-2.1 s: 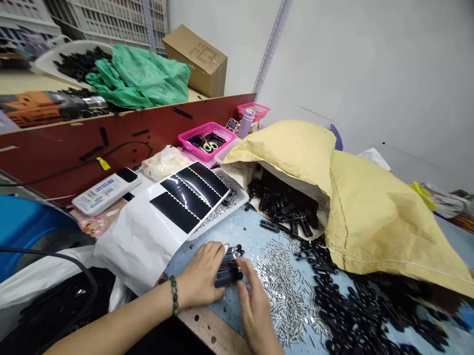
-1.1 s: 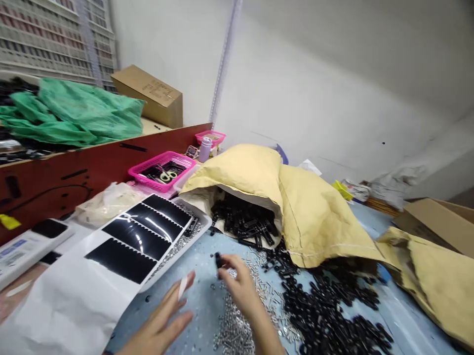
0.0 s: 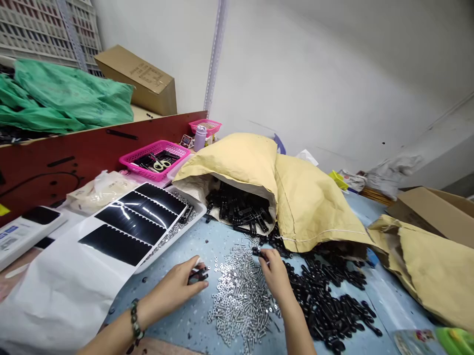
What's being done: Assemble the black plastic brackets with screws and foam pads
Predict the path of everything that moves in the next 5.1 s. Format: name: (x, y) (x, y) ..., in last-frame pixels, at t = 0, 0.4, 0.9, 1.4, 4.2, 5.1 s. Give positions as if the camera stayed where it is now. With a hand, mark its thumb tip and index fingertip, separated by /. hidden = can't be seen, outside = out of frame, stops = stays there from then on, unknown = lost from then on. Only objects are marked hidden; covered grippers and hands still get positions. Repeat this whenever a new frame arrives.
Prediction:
black plastic bracket: (198, 275) (195, 272) (193, 273) (181, 264) (184, 285) (199, 274)
left hand: (209, 279)/(202, 276) (202, 276)/(201, 279) (201, 271)/(191, 283) (191, 263)/(193, 265) (191, 285)/(197, 276) (222, 227)/(221, 223)
right hand: (261, 258)/(257, 253) (214, 273)/(211, 271) (218, 262)/(211, 261) (208, 274)/(206, 263) (235, 208)/(244, 199) (229, 234)/(228, 225)

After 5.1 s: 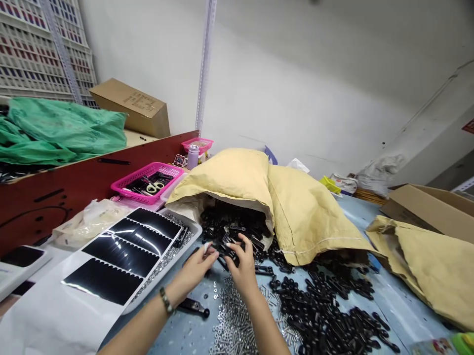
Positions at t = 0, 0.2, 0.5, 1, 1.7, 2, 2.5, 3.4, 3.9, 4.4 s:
black plastic bracket: hidden hidden (213, 263) (212, 263) (205, 282) (201, 273) (216, 284) (215, 283) (214, 282) (208, 291)
left hand: (218, 249)/(217, 245) (215, 232)/(217, 234) (219, 266)/(212, 273) (217, 267)/(217, 268) (210, 281)/(203, 288) (203, 276)/(202, 277) (215, 279)/(214, 287) (216, 276)/(219, 280) (216, 274)/(218, 277) (207, 282)/(208, 286)
right hand: (226, 256)/(224, 246) (243, 248)/(246, 235) (272, 259)/(268, 260) (261, 262)/(257, 257) (217, 284)/(221, 267) (219, 287)/(217, 288) (224, 289)/(219, 287) (223, 290)/(220, 287) (223, 287)/(219, 284) (229, 275)/(229, 266)

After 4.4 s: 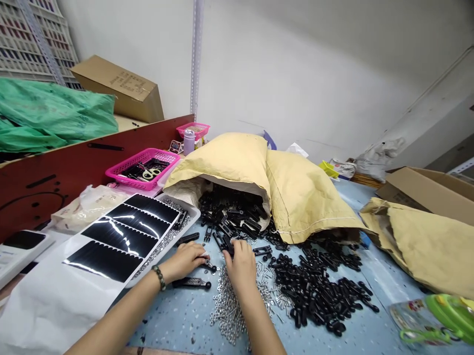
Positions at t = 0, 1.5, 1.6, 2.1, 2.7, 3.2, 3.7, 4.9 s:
black plastic bracket: (207, 265) (198, 274) stops
black plastic bracket: (227, 247) (209, 237) (219, 239) (222, 236) (202, 230) (204, 246) (210, 261) (201, 272)
black plastic bracket: hidden hidden hidden hidden hidden hidden (220, 246) (212, 228)
left hand: (207, 259)/(208, 263) (214, 242)/(211, 244) (221, 242)/(220, 243) (229, 242)/(230, 241) (211, 233)/(208, 238) (207, 250)/(207, 251) (209, 254)/(209, 261) (220, 233)/(215, 239)
right hand: (227, 253)/(227, 244) (262, 258)/(255, 252) (259, 253)/(253, 246) (231, 241)/(230, 234) (220, 249)/(218, 239) (223, 257)/(221, 250) (225, 253)/(220, 250) (279, 261)/(269, 255)

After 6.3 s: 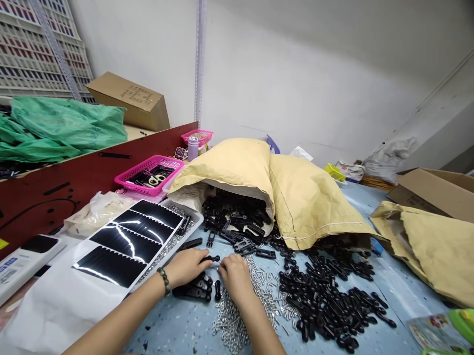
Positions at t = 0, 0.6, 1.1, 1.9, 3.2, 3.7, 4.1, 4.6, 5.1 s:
black plastic bracket: (191, 294) (191, 294) (191, 294) (191, 294) (187, 306) (186, 303) (187, 299) stops
black plastic bracket: (208, 259) (212, 241) (216, 266) (207, 270) (201, 267) stops
left hand: (212, 256)/(207, 261) (215, 244)/(218, 246) (216, 262)/(218, 268) (203, 267)/(209, 263) (180, 307)/(186, 302) (178, 302)/(187, 298) (178, 303)/(186, 298) (179, 297)/(188, 296) (175, 300)/(185, 296)
right hand: (223, 268)/(220, 271) (223, 268)/(222, 253) (225, 271)/(218, 267) (203, 304)/(200, 298) (208, 314)/(201, 309) (209, 309)/(203, 313) (207, 304)/(202, 309) (207, 306)/(202, 310) (207, 272)/(203, 265)

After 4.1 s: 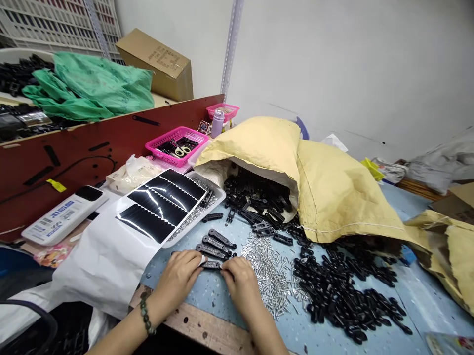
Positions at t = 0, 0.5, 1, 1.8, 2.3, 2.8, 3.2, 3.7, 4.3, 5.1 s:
black plastic bracket: (221, 239) (221, 239) (219, 237) (234, 247) stops
black plastic bracket: (212, 217) (212, 217) (212, 217) (227, 232) (230, 236) (241, 226) (244, 224) (231, 217) (236, 233) (234, 231)
left hand: (200, 264)/(207, 261) (201, 260)/(209, 261) (198, 261)/(207, 260) (221, 235)/(227, 226) (230, 236)/(230, 235) (246, 229)/(242, 231) (249, 227)/(242, 230) (234, 219)/(232, 221) (232, 229)/(233, 234) (230, 225)/(231, 232)
right hand: (225, 271)/(221, 274) (225, 273)/(220, 275) (227, 244)/(224, 238) (239, 235)/(234, 226) (285, 224)/(286, 220) (254, 221)/(252, 225) (253, 222)/(250, 226) (242, 240)/(241, 241) (241, 237)/(235, 235) (239, 238)/(235, 236)

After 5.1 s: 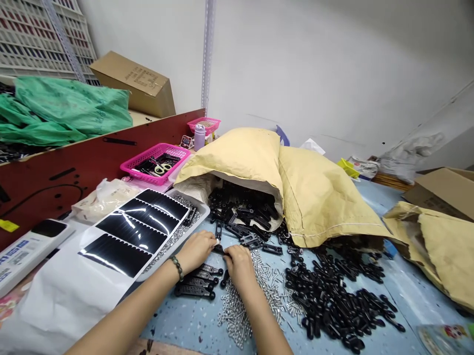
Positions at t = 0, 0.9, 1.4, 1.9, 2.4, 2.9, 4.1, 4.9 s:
black plastic bracket: (218, 249) (215, 253) (213, 256) (210, 260) (210, 260) hidden hidden hidden
small silver screw: hidden hidden hidden (273, 284) (218, 261) hidden hidden hidden
left hand: (216, 243)/(218, 250) (219, 245)/(218, 246) (224, 257)/(229, 259) (262, 272)/(263, 276) (207, 252)/(208, 253) (207, 262)/(207, 268) (240, 249)/(239, 251) (243, 259)/(240, 257)
right hand: (227, 255)/(222, 253) (225, 258)/(221, 255) (271, 286)/(273, 281) (275, 285)/(270, 284) (221, 262)/(216, 260) (213, 261)/(210, 262) (247, 254)/(238, 255) (250, 263)/(249, 263)

